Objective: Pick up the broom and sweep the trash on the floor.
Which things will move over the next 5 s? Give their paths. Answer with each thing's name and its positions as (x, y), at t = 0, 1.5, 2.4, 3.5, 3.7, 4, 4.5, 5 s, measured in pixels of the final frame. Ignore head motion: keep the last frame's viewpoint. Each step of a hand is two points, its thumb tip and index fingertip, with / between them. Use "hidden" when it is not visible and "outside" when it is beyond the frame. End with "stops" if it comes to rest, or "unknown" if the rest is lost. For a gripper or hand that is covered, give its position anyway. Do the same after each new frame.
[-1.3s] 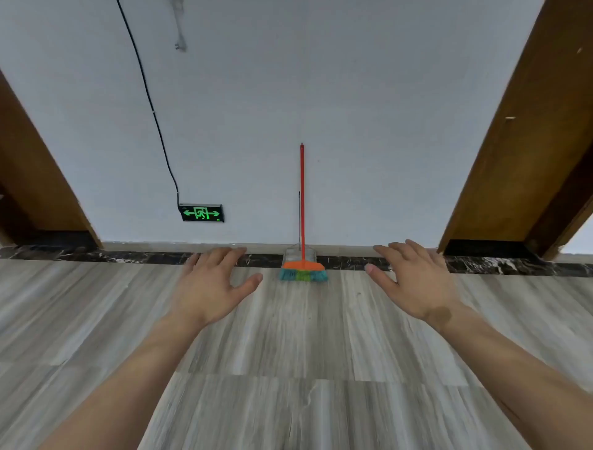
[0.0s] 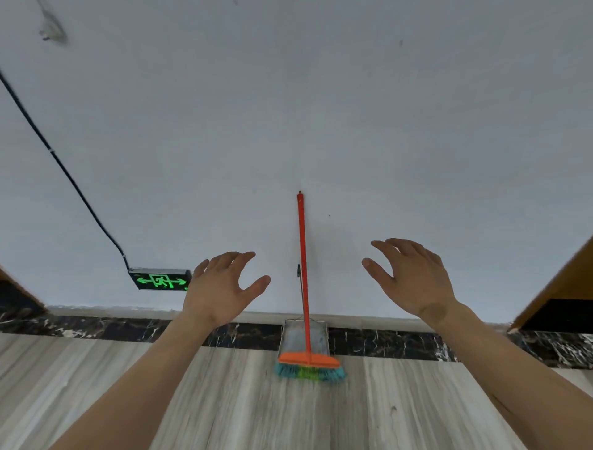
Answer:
orange broom with red handle: (305, 297) (308, 304) (411, 337) hidden hidden hidden hidden hidden
left hand: (265, 274)/(254, 249) (306, 214)/(304, 215) (412, 214)/(421, 226) outside outside unknown
right hand: (368, 259)/(372, 240) (297, 228)/(302, 231) (403, 275)/(401, 270) outside unknown

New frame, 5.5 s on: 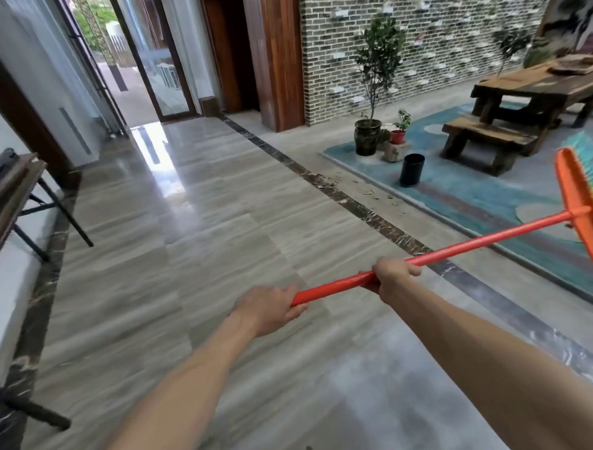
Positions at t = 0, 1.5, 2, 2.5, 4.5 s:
orange broom with red handle: (468, 246) (358, 121) (362, 115) (378, 126) hidden
left hand: (308, 304)/(293, 296) (302, 132)/(298, 133) (317, 124)/(314, 125) (340, 117)/(338, 118) unknown
right hand: (376, 263)/(383, 261) (333, 132)/(334, 134) unknown

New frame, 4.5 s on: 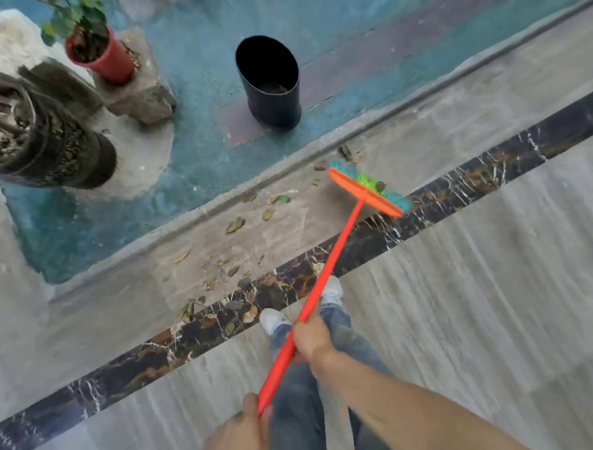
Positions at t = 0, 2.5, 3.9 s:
orange broom with red handle: hidden (95, 448) (220, 377)

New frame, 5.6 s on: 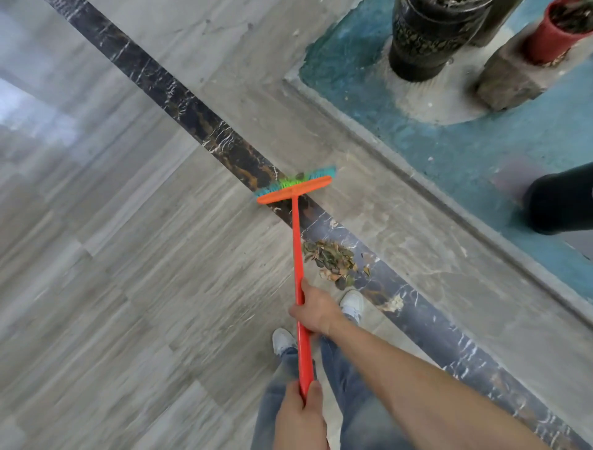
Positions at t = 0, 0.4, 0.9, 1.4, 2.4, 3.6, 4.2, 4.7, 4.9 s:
orange broom with red handle: (298, 260) (344, 279) (424, 344) (437, 314) (375, 372) (313, 154) outside outside outside
left hand: (306, 366)/(312, 376) (416, 357)/(436, 371) unknown
right hand: (293, 302)/(300, 283) (353, 312)/(354, 299) (429, 395)/(428, 383) (411, 331)/(412, 322) (335, 362)/(335, 363) (315, 182)/(316, 183) outside outside outside

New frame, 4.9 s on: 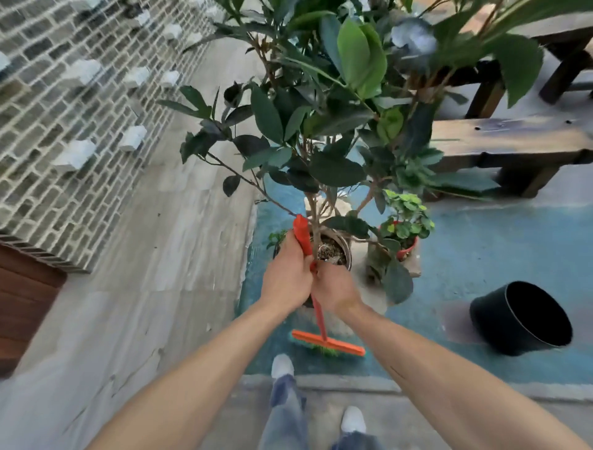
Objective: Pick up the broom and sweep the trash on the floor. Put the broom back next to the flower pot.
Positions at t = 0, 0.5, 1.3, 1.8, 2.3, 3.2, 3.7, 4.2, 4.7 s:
orange broom with red handle: (316, 302) (309, 283) (298, 255) hidden hidden hidden hidden hidden hidden

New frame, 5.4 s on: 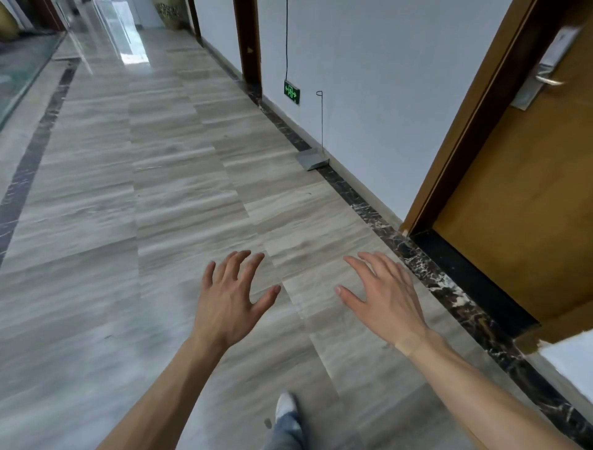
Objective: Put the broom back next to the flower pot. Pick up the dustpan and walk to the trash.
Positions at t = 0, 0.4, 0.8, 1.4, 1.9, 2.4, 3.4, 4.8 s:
long-handled metal dustpan: (313, 158) (313, 158) (313, 158) (313, 158) (313, 158) (313, 158) (314, 162) (300, 155)
left hand: (274, 287)/(259, 256) (279, 177)/(269, 165) (296, 126)/(287, 120) (291, 85)/(285, 81) (293, 64)/(291, 62) (306, 52)/(305, 50) (320, 97)/(317, 101) (289, 70)/(285, 75)
right hand: (341, 289)/(350, 261) (330, 185)/(338, 173) (335, 128)/(340, 123) (319, 85)/(323, 85) (320, 75)/(314, 70) (325, 62)/(320, 60) (322, 95)/(322, 98) (293, 46)/(300, 42)

